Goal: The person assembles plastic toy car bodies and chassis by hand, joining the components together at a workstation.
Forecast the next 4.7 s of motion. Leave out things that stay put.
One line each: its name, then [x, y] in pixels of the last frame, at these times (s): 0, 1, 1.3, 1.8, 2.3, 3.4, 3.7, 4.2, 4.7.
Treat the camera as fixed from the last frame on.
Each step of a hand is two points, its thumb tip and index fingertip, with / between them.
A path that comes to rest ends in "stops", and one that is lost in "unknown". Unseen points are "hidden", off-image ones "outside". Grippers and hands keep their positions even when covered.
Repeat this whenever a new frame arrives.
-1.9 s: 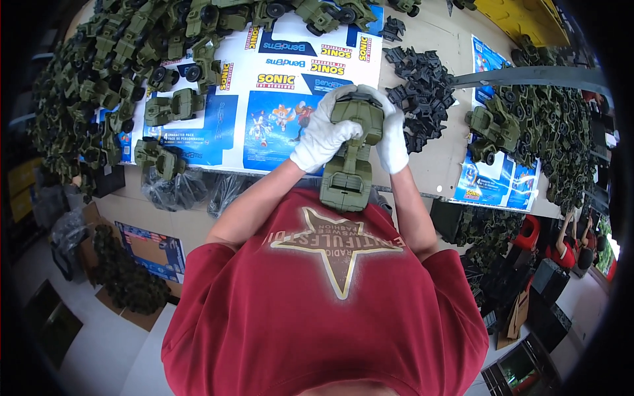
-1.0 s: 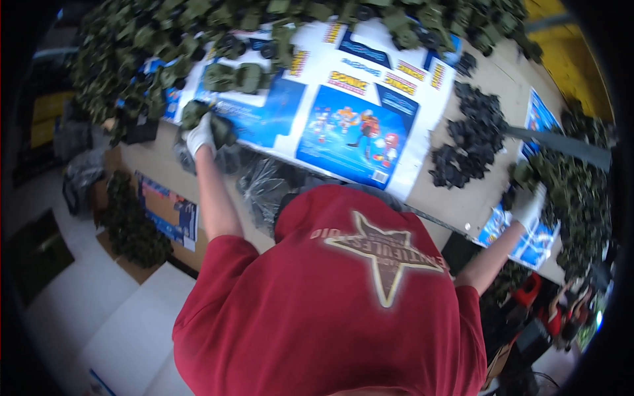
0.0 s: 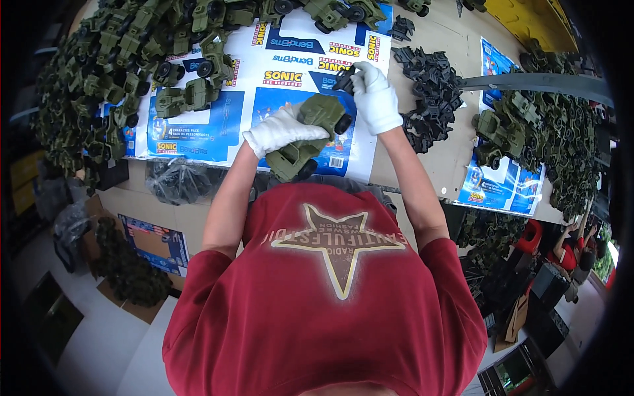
green toy jeep: [309, 137] [324, 147] [324, 147] [323, 149] [342, 160] [500, 132] stops
green toy jeep: [185, 98] [185, 98] [185, 98] [185, 98] [185, 98] [205, 101] [278, 129] [279, 134] [282, 136]
black plastic bumper piece: [345, 79] [372, 96] [366, 99] [367, 102] [359, 109] hidden hidden hidden hidden
black plastic bumper piece: hidden hidden hidden hidden hidden [399, 139] [372, 116] [342, 130] [346, 128]
left hand: [325, 134]/[316, 106] [350, 140]/[344, 124] [349, 142]/[342, 126] [348, 145]/[338, 129] [360, 149]/[346, 94] [207, 92]/[201, 94] [278, 129]/[263, 110] [291, 124]/[273, 105] [298, 127]/[283, 106]
right hand: [356, 78]/[359, 67] [382, 106]/[366, 86] [382, 110]/[364, 93] [379, 115]/[366, 95] [377, 116]/[364, 105] [422, 131]/[429, 129] [375, 116]/[374, 113] [343, 116]/[365, 110] [335, 145]/[349, 131]

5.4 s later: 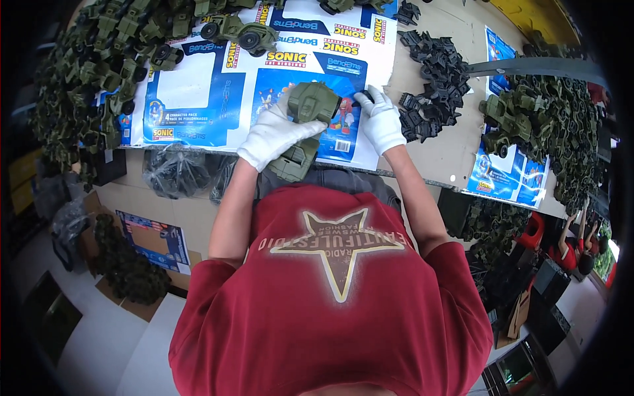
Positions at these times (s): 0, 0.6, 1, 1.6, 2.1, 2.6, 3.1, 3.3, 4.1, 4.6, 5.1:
green toy jeep: [303, 131] [331, 140] [342, 128] [366, 139] [527, 114] [509, 117] stops
green toy jeep: [240, 33] [240, 33] [240, 33] [240, 33] [241, 32] [281, 81] [298, 95] [304, 116] [303, 113] [289, 122] [293, 123]
black plastic bumper piece: [363, 99] [360, 93] [364, 83] [358, 93] hidden hidden hidden hidden hidden hidden hidden
black plastic bumper piece: hidden hidden hidden hidden hidden [406, 125] [371, 89] [363, 88] [368, 84] [370, 104] [360, 109]
left hand: [321, 126]/[301, 91] [350, 137]/[339, 102] [364, 124]/[350, 94] [358, 97]/[354, 87] [270, 41]/[239, 19] [260, 111]/[255, 99] [309, 92]/[283, 63] [317, 120]/[302, 79] [326, 132]/[302, 83] [319, 136]/[293, 99] [307, 137]/[286, 92]
right hand: [357, 109]/[364, 89] [378, 103]/[353, 82] [384, 82]/[357, 77] [364, 104]/[365, 89] [550, 130]/[538, 130] [405, 117]/[429, 100] [372, 84]/[375, 73] [368, 84]/[373, 67] [363, 93]/[367, 84] [316, 124]/[286, 94] [352, 101]/[350, 74]

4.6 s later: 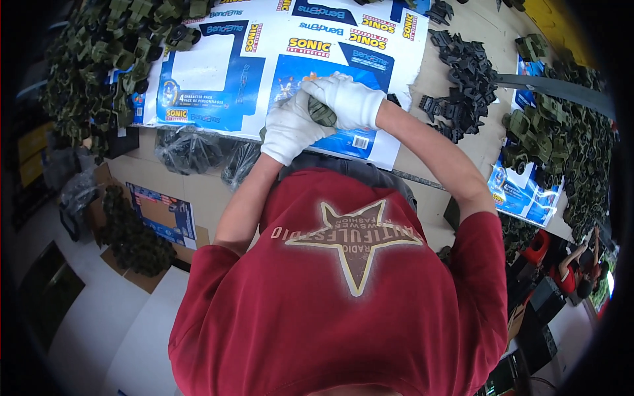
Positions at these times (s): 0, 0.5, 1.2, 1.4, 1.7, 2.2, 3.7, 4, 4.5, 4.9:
green toy jeep: [307, 114] [311, 115] [333, 128] [335, 130] [337, 136] [340, 138] [448, 124] [551, 148] [538, 139] [538, 139]
green toy jeep: hidden hidden hidden hidden hidden hidden outside outside [336, 40] [338, 102]
black plastic bumper piece: [392, 102] [381, 106] [370, 93] [374, 85] [376, 86] [378, 86] hidden hidden hidden hidden
black plastic bumper piece: hidden hidden hidden hidden hidden hidden hidden hidden [464, 128] [382, 92]
left hand: [336, 130]/[313, 89] [324, 130]/[305, 81] [349, 139]/[341, 86] [356, 134]/[338, 86] [363, 130]/[350, 99] [369, 131]/[352, 97] [354, 48]/[334, 31] outside [337, 50]/[322, 30] [352, 108]/[332, 76]
right hand: [335, 117]/[305, 83] [373, 97]/[374, 69] [374, 79]/[364, 81] [387, 89]/[364, 74] [388, 98]/[369, 77] [394, 98]/[374, 78] [478, 115]/[484, 118] [558, 165]/[554, 163] [455, 123]/[461, 126] [392, 104]/[394, 94]

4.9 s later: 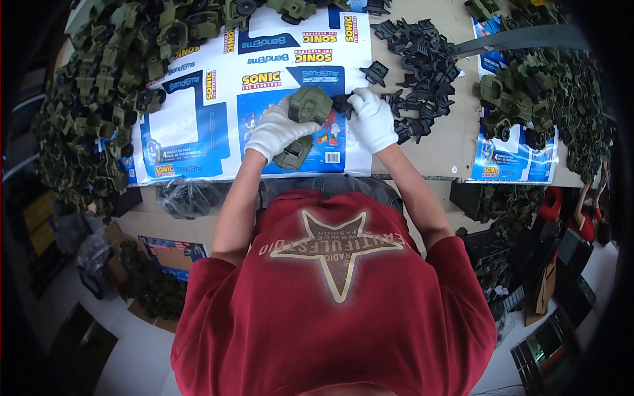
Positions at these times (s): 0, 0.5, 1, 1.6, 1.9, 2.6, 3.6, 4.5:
green toy jeep: [301, 126] [292, 138] [308, 153] [314, 149] [321, 144] [325, 157] [510, 101] [510, 101]
green toy jeep: hidden hidden hidden hidden hidden hidden [245, 70] [271, 139]
green toy jeep: hidden hidden hidden hidden hidden [286, 8] [300, 24] [313, 35]
black plastic bumper piece: [343, 103] [344, 112] [338, 101] [340, 95] [344, 91] [319, 110] hidden hidden
black plastic bumper piece: [374, 72] [374, 72] [374, 72] [374, 72] [374, 72] [374, 72] [371, 73] [344, 96]
left hand: [316, 128]/[292, 102] [307, 135]/[286, 102] [322, 150]/[303, 111] [327, 142]/[316, 115] [337, 140]/[325, 113] [333, 129]/[315, 99] [257, 97]/[245, 75] [286, 130]/[274, 107]
right hand: [356, 111]/[355, 101] [343, 123]/[342, 97] [353, 106]/[331, 92] [357, 100]/[334, 88] [358, 89]/[335, 85] [326, 122]/[327, 98] [366, 77]/[380, 58] [340, 111]/[343, 85]

